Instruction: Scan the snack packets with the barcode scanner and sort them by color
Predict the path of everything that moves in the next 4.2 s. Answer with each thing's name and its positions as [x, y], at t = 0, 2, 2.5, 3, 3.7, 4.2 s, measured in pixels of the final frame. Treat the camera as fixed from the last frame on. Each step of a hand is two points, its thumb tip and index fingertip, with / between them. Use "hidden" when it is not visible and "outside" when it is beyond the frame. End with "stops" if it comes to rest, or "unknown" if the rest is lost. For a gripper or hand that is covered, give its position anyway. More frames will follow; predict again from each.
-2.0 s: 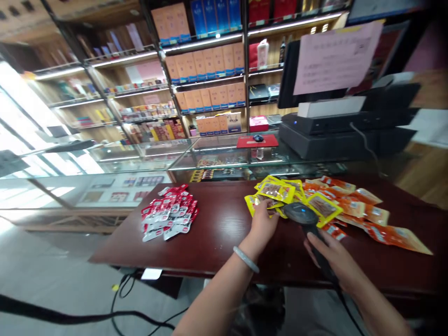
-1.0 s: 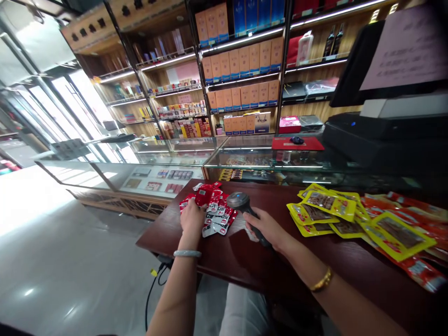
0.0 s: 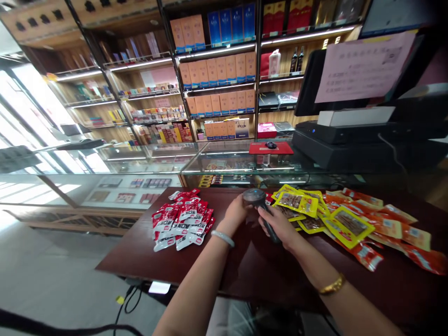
black handheld barcode scanner: [262, 211] [305, 220] [297, 221] [274, 238] [280, 240] [298, 242]
red and white snack packet: hidden [273, 193] [268, 200] stops
red and white snack packet: hidden hidden hidden [207, 215] [222, 206] [256, 220]
left hand: [252, 206]/[249, 198] [277, 199]/[271, 197] [271, 205]/[267, 204] [215, 217]/[206, 217] [219, 208]/[214, 209] [247, 221]/[244, 222]
right hand: [258, 207]/[258, 213] [302, 217]/[301, 225] [294, 215]/[289, 219] [271, 237]/[270, 241] [275, 239]/[279, 247] [297, 244]/[295, 252]

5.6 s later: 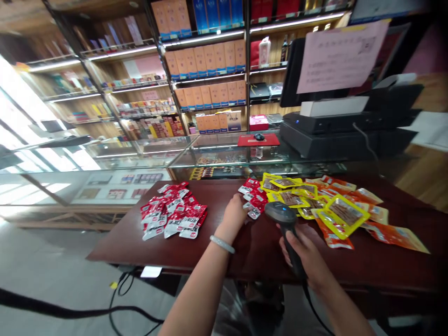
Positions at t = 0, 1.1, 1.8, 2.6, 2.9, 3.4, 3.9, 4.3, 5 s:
black handheld barcode scanner: [288, 232] [269, 229] [251, 236] [269, 230] [260, 233] [243, 234] [256, 231] [252, 234] [242, 237]
red and white snack packet: [193, 222] [238, 211] hidden hidden hidden hidden hidden hidden hidden
red and white snack packet: hidden [192, 225] [197, 221] [242, 214] hidden hidden hidden hidden hidden
red and white snack packet: hidden hidden hidden hidden hidden [185, 209] [222, 209] [240, 219] hidden
red and white snack packet: hidden hidden hidden hidden hidden hidden [172, 226] [172, 226] [185, 226]
left hand: [247, 207]/[240, 197] [234, 211]/[231, 210] [200, 229]/[187, 224] [242, 213]/[238, 205] [218, 213]/[212, 203] [193, 219]/[186, 218] [224, 216]/[218, 214] [220, 216]/[212, 204] [188, 232]/[174, 223]
right hand: [285, 231]/[280, 231] [266, 229]/[267, 238] [247, 238]/[252, 247] [267, 231]/[267, 239] [256, 234]/[260, 243] [238, 235]/[243, 244] [252, 233]/[257, 243] [248, 236]/[252, 245] [239, 240]/[244, 248]

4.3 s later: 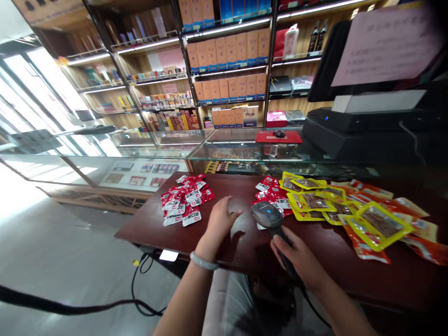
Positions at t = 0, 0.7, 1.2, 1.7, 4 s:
black handheld barcode scanner: [275, 232] [264, 234] [268, 236] [286, 231] [263, 213]
red and white snack packet: [191, 216] [203, 216] [232, 213] [258, 207] hidden
left hand: [238, 210]/[231, 198] [205, 223]/[192, 212] [231, 224]/[227, 225] [256, 209]/[251, 200] [226, 193]/[217, 185]
right hand: [273, 234]/[275, 243] [261, 237]/[265, 245] [265, 242]/[267, 247] [284, 237]/[285, 244] [260, 216]/[262, 223]

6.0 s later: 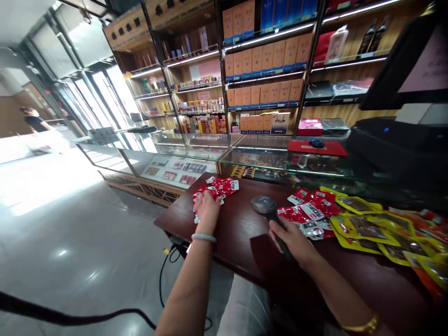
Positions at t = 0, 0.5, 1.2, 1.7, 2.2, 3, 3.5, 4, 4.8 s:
black handheld barcode scanner: [272, 219] [223, 206] [280, 210] [320, 215] [263, 219] [307, 217] [309, 219] [286, 215] [244, 214]
red and white snack packet: hidden [208, 209] [250, 198] [295, 210] hidden hidden hidden hidden hidden
red and white snack packet: hidden hidden hidden hidden [203, 205] [276, 201] [281, 215] hidden hidden
red and white snack packet: hidden hidden hidden hidden hidden [203, 213] [203, 213] [203, 213] [222, 212]
left hand: [221, 196]/[211, 195] [209, 203]/[198, 200] [248, 200]/[244, 197] [293, 209]/[291, 200] [215, 206]/[202, 205] [277, 207]/[271, 203] [286, 215]/[280, 202] unknown
right hand: [269, 219]/[273, 229] [220, 201]/[221, 209] [276, 202]/[277, 210] [319, 211]/[316, 219] [259, 217]/[263, 225] [306, 213]/[302, 221] [308, 216]/[306, 226] [283, 212]/[283, 219] [241, 212]/[244, 220]

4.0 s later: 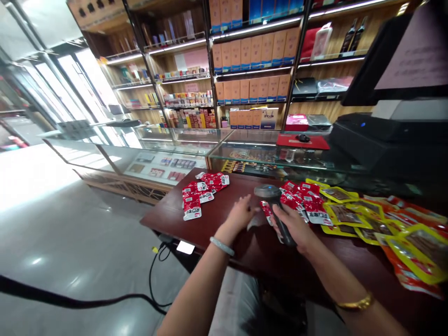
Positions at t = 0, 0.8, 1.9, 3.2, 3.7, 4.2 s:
black handheld barcode scanner: [275, 207] [234, 209] [324, 227] [231, 216] [245, 212] [286, 201]
red and white snack packet: [192, 210] [212, 208] [295, 222] hidden hidden hidden
red and white snack packet: hidden hidden hidden [208, 212] [226, 208] [267, 200]
right hand: [272, 205]/[272, 212] [231, 207]/[234, 215] [323, 225]/[321, 236] [227, 214]/[232, 222] [243, 212]/[244, 219] [284, 199]/[282, 207]

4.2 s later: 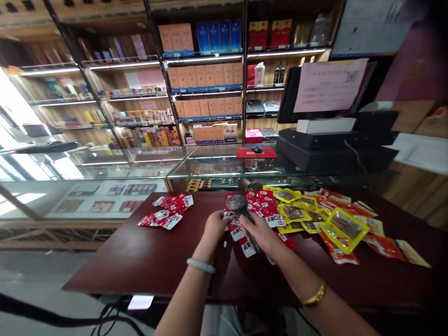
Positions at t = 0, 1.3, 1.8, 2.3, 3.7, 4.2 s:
black handheld barcode scanner: [243, 216] [206, 203] [237, 201] [244, 205] [243, 209] [244, 212]
red and white snack packet: [185, 201] [184, 197] [208, 198] [233, 199] hidden hidden
left hand: [234, 217]/[231, 218] [185, 200]/[181, 197] unknown
right hand: [240, 215]/[241, 222] [200, 199]/[206, 208] [233, 198]/[238, 209] [239, 203]/[244, 213] [239, 207]/[242, 214] [240, 210]/[246, 219]

